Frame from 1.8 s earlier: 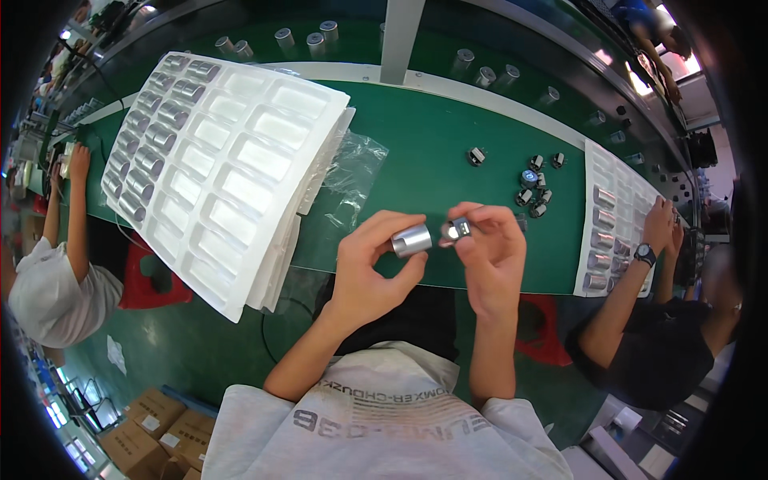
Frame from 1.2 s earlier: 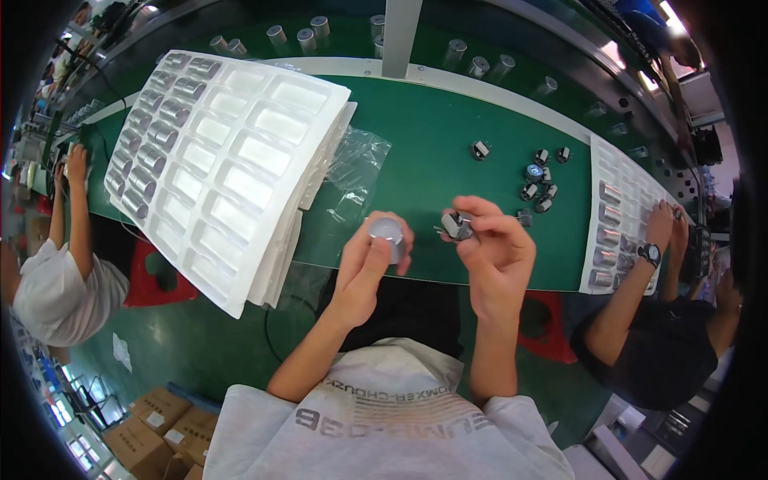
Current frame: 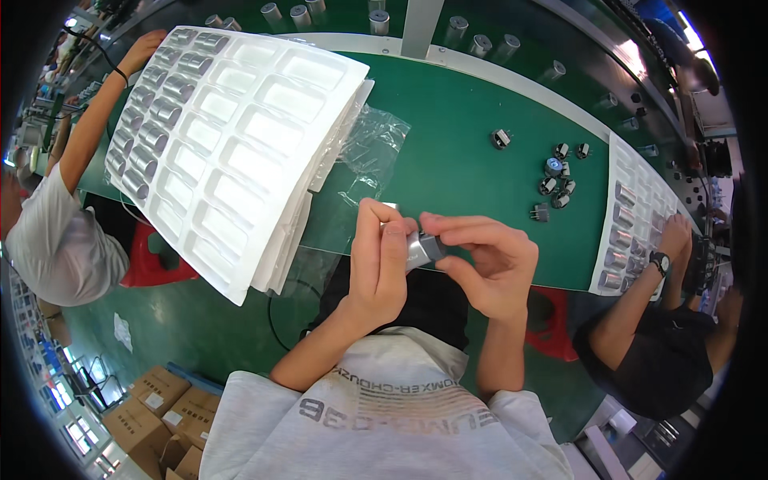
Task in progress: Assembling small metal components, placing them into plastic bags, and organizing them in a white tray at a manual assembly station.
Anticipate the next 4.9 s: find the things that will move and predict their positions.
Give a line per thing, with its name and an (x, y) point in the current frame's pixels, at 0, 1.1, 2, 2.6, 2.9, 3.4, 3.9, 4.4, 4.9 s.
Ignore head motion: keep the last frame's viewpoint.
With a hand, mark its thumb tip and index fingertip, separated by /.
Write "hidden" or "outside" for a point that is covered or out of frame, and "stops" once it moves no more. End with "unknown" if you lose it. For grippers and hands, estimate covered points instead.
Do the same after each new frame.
silver metal sleeve: (414, 251) (433, 281) (563, 78) (543, 68) stops
dark grey plastic insert: (433, 247) (447, 279) (569, 71) (550, 61) stops
silver metal sleeve: (390, 208) (390, 208) (395, 208) (414, 227) (410, 223) (413, 243) (416, 256) (409, 246) (410, 244)
dark grey plastic insert: (500, 139) (500, 139) (500, 139) (496, 172) (471, 213) (447, 237) (435, 251) (431, 245) (432, 244)
left hand: (391, 221)/(403, 230) (425, 262)/(426, 269) (399, 241)/(412, 209) (432, 254)/(429, 216) (428, 236)/(429, 195) (414, 243)/(408, 213) (401, 243)/(404, 242) (401, 242)/(422, 223) (408, 240)/(429, 223)
right hand: (438, 265)/(445, 237) (446, 305)/(452, 279) (561, 83)/(567, 65) (493, 186)/(497, 156) (465, 232)/(481, 212) (448, 240)/(457, 218) (437, 251)/(435, 231) stops

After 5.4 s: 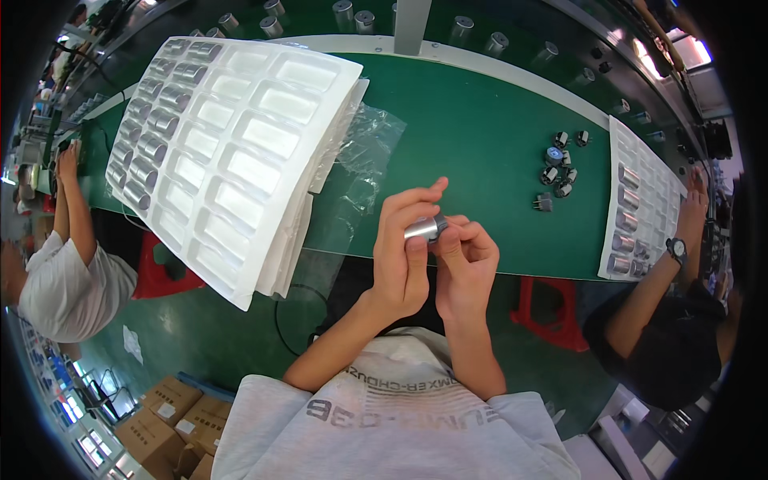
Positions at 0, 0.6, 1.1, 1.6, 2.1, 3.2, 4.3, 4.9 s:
silver metal sleeve: (421, 230) (408, 223) (409, 231) (421, 248) (438, 247) hidden hidden hidden
dark grey plastic insert: (440, 224) (434, 221) (432, 227) (437, 253) (453, 251) hidden hidden hidden
left hand: (420, 235)/(432, 204) (403, 228)/(427, 201) (397, 228)/(421, 205) (402, 240)/(437, 217) (422, 231)/(447, 201) (402, 333)/(397, 327) (317, 321)/(318, 317) (370, 448)/(384, 441)
right hand: (450, 230)/(446, 234) (439, 234)/(443, 238) (434, 240)/(442, 240) (440, 258)/(448, 231) (434, 267)/(429, 226) (494, 195)/(503, 170) (411, 241)/(397, 221) (421, 231)/(405, 211)

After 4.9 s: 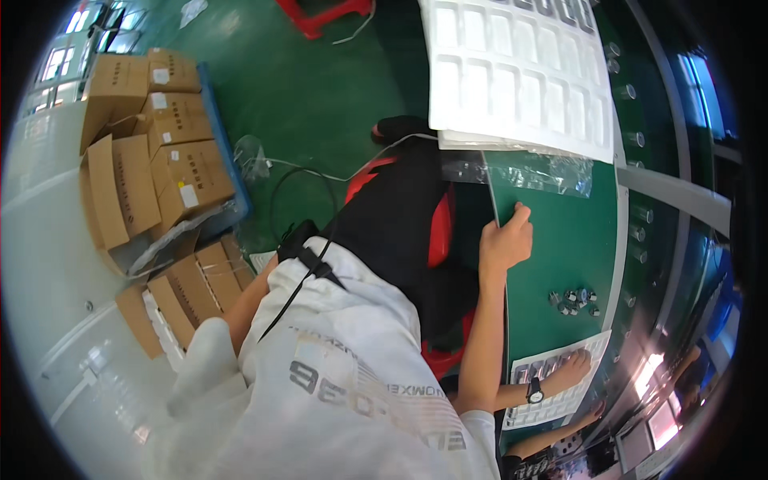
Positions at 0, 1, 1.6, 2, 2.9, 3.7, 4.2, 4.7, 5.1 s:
silver metal sleeve: (269, 163) (263, 166) (282, 162) (294, 165) (402, 78) (376, 85) hidden hidden hidden
left hand: (268, 267)/(280, 273) (270, 173)/(265, 165) (291, 170)/(290, 176) (296, 177)/(288, 185) (410, 56)/(416, 71) (371, 73)/(381, 70) (317, 90)/(315, 86) (385, 67)/(379, 67) (376, 84)/(370, 89)
right hand: (503, 220)/(515, 204) (571, 332)/(601, 331) (579, 282)/(591, 285) (510, 236)/(539, 214) (486, 213)/(503, 200) (488, 206)/(501, 194) (486, 204)/(499, 193) (468, 204)/(485, 190) (474, 199)/(483, 193)

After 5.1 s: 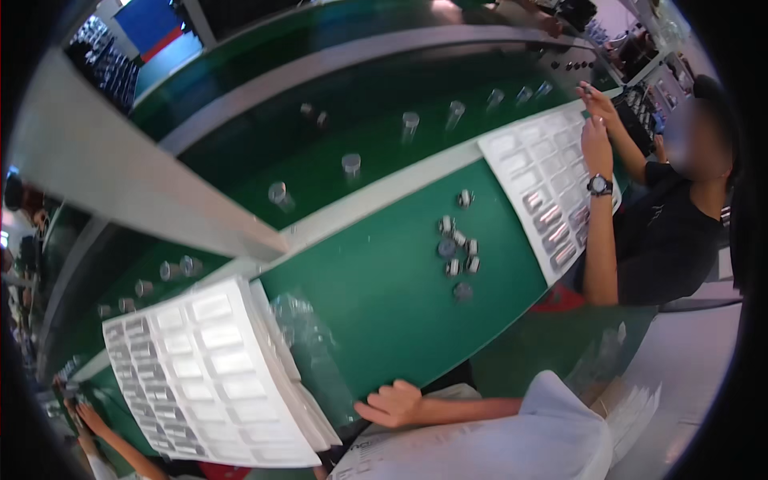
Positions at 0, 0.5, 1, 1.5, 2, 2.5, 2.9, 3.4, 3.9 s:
silver metal sleeve: hidden hidden outside (405, 401) (374, 344) (376, 342) (369, 344) (367, 349) (355, 357)
dark grey plastic insert: (322, 118) (322, 118) (364, 203) (403, 281) (399, 330) (392, 333) (380, 339) (376, 348) (362, 361)
dark grey plastic insert: (307, 109) (307, 109) (354, 195) (396, 271) (416, 291) stops
left hand: (298, 420)/(304, 422) (317, 445)/(325, 444) outside (414, 402)/(406, 376) (363, 344)/(371, 325) (378, 343)/(374, 324) (374, 345)/(368, 328) (362, 348)/(365, 335) (366, 345)/(357, 339)
right hand: (370, 407)/(361, 405) (308, 232)/(302, 203) (299, 97)/(303, 90) (393, 274)/(392, 259) (409, 329)/(399, 313) (405, 333)/(402, 321) (390, 342)/(387, 331) (381, 353)/(385, 342) (383, 360)/(381, 349)

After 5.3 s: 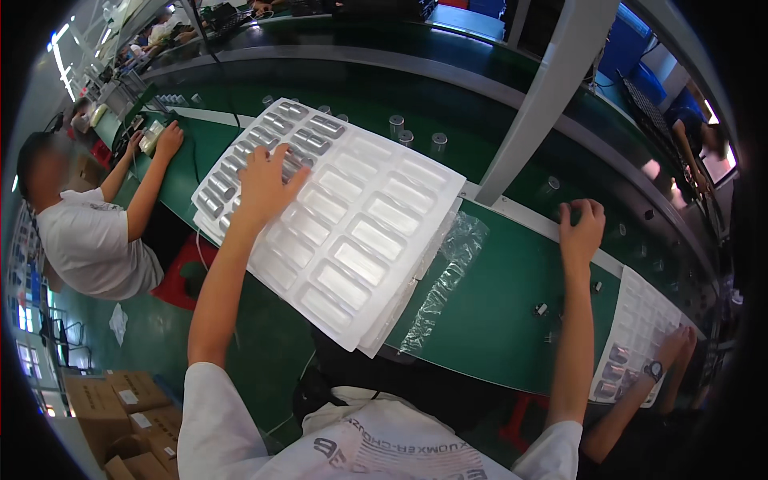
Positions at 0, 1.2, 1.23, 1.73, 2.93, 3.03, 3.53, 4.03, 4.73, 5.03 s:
silver metal sleeve: (575, 217) (487, 175) stops
dark grey plastic insert: (578, 212) (488, 170) stops
dark grey plastic insert: (541, 308) (544, 311) (540, 310) (539, 312) (535, 320) (537, 317) (496, 322) (490, 330) (467, 333) (466, 334)
silver metal sleeve: (292, 172) (462, 275) (468, 279) (492, 252) (495, 319) (493, 324) (480, 315) (480, 326) (474, 326) (469, 328)
silver metal sleeve: (302, 160) (458, 257) (464, 260) (483, 273) stops
left hand: (303, 169)/(285, 146) (431, 246)/(431, 231) (466, 287)/(468, 270) (486, 268)/(498, 250) (490, 320)/(505, 305) (488, 318)/(505, 306) (482, 324)/(482, 308) (477, 336)/(481, 320) (482, 332)/(476, 323) (481, 335)/(472, 328)
right hand: (566, 208)/(574, 207) (542, 307)/(547, 302) (536, 306)/(540, 301) (533, 319)/(539, 314) (531, 322)/(542, 311) (536, 324)/(546, 311) (493, 335)/(513, 310) (482, 344)/(495, 322) (475, 348)/(488, 317) (502, 335)/(504, 313)

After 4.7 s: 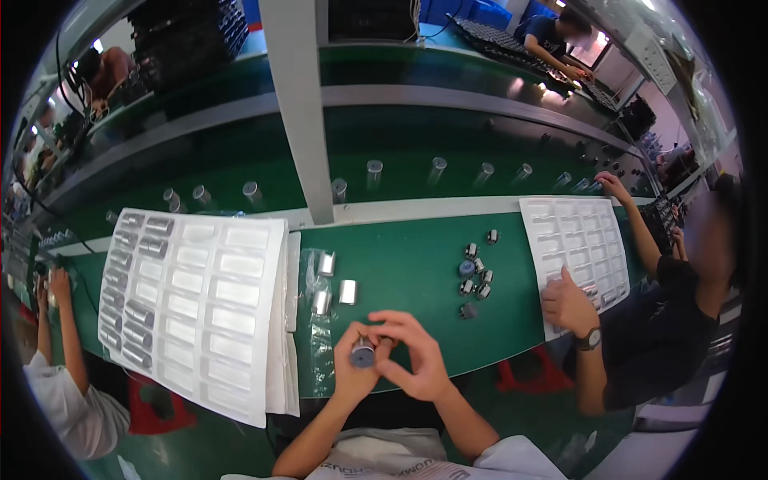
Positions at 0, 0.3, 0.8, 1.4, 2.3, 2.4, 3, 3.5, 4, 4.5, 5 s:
dark grey plastic insert: (362, 356) (369, 354) (423, 256) (461, 174) (417, 182) stops
silver metal sleeve: (362, 349) (366, 349) (420, 258) (460, 181) (414, 189) stops
silver metal sleeve: (146, 316) (146, 316) (146, 316) (146, 316) (309, 392) (355, 383) (384, 350) (371, 358) (365, 361) (365, 363) (369, 356)
dark grey plastic insert: (468, 311) (468, 311) (468, 311) (468, 311) (468, 311) (468, 311) (422, 335) (378, 355) (377, 356) (375, 361) (376, 354)
left hand: (387, 343)/(375, 338) (389, 345)/(376, 342) (394, 348)/(381, 329) (160, 348)/(160, 334) (317, 405)/(291, 381) (358, 386)/(341, 372) (372, 339)/(379, 338) (357, 338)/(371, 340) (384, 347)/(369, 346) (349, 337)/(362, 346) (353, 334)/(359, 343)
right hand: (380, 365)/(375, 333) (400, 342)/(391, 319) (387, 371)/(369, 346) (456, 185)/(459, 170) (368, 303)/(364, 260) (400, 305)/(405, 268) (427, 344)/(429, 320) (384, 359)/(385, 345) (386, 360)/(388, 354) (374, 372)/(385, 358) (377, 362)/(386, 357)

